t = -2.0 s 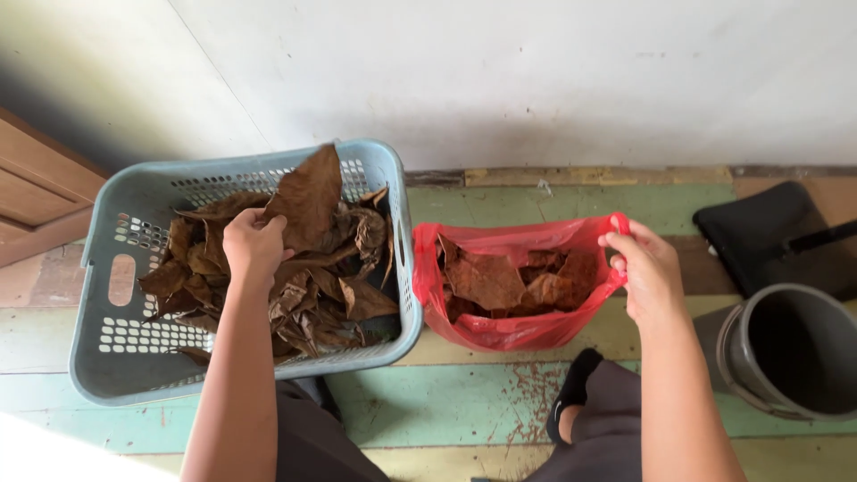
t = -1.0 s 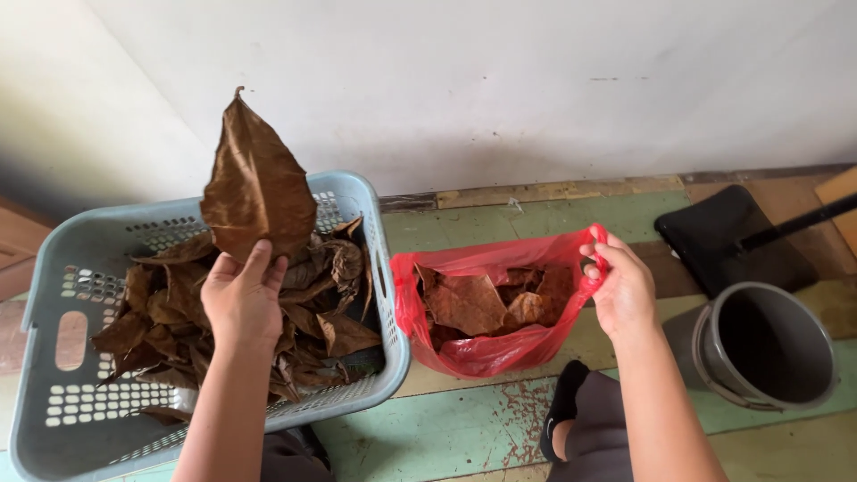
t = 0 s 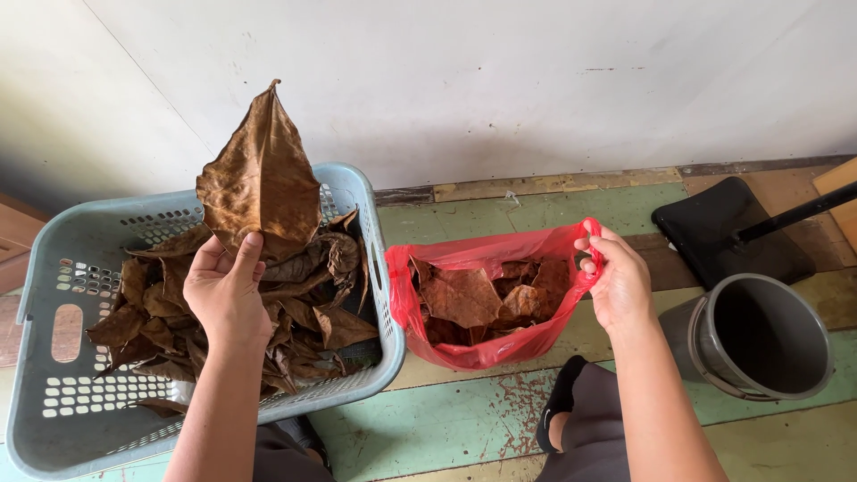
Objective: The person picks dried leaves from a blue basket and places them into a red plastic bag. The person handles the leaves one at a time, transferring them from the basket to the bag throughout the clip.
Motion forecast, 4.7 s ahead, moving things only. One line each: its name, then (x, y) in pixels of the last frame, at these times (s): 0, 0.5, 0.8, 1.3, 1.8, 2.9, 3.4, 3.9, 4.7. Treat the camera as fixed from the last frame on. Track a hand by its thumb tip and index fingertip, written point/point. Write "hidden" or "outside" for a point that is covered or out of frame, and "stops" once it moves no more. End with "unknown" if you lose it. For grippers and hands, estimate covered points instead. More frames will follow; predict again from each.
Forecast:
large dried brown leaf: (261, 178) (273, 179) (281, 181) (286, 183) (292, 184) (301, 189) (308, 190) (320, 193) (338, 199)
left hand: (254, 234)/(234, 234) (264, 235)/(243, 235) (268, 235)/(247, 234) (273, 235)/(253, 232) (279, 234)/(257, 230) (287, 232)/(264, 227) (294, 233)/(268, 226) (298, 236)/(276, 227) (313, 238)/(291, 227)

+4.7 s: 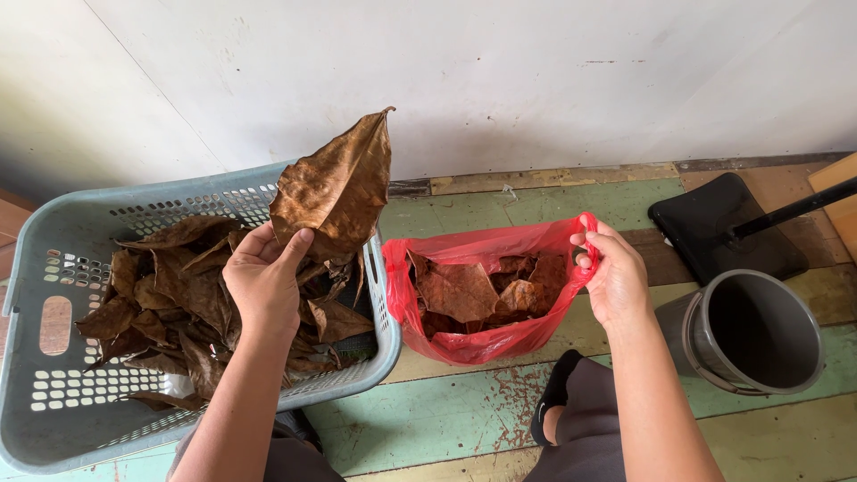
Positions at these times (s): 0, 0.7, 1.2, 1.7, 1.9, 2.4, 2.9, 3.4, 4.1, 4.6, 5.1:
large dried brown leaf: (333, 190) (351, 196) (368, 202) (380, 207) (382, 209) (388, 214) (393, 216) (398, 219) (403, 223) stops
left hand: (308, 230)/(285, 219) (326, 232)/(305, 220) (341, 233)/(321, 221) (350, 238)/(329, 225) (354, 239)/(333, 226) (359, 241)/(338, 228) (367, 243)/(346, 228) (369, 246)/(349, 230) (373, 247)/(354, 232) stops

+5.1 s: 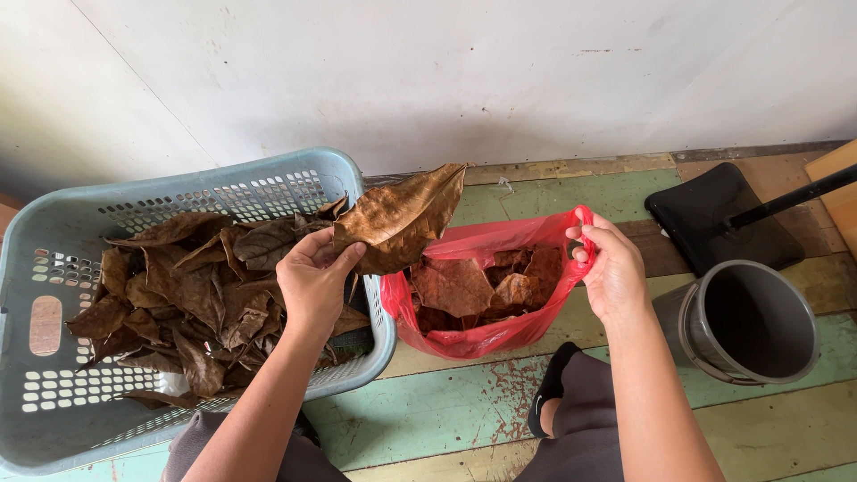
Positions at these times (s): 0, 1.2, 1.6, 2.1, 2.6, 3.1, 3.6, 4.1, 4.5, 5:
large dried brown leaf: (400, 220) (408, 225) (412, 227) (416, 233) (419, 236) (422, 238) stops
left hand: (369, 245)/(349, 229) (376, 249)/(357, 232) (380, 251)/(361, 233) (383, 254)/(366, 238) (386, 256)/(366, 239) stops

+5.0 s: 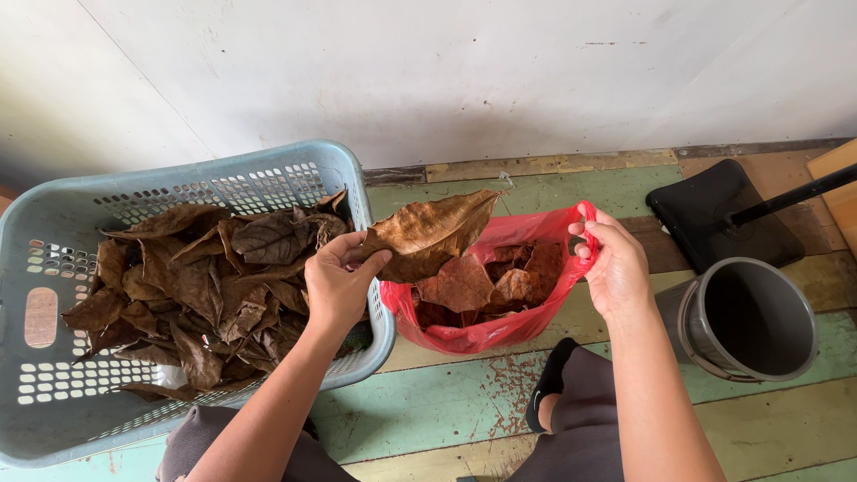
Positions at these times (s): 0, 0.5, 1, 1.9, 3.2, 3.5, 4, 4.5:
large dried brown leaf: (427, 236) (429, 237) (430, 237) (434, 241) (439, 247) (441, 248) (445, 254) (447, 256)
left hand: (389, 255)/(371, 236) (392, 255)/(374, 237) (391, 257)/(373, 237) (391, 260)/(374, 238) (399, 262)/(385, 242) (401, 265)/(386, 244) (402, 269)/(392, 246) (412, 268)/(400, 247)

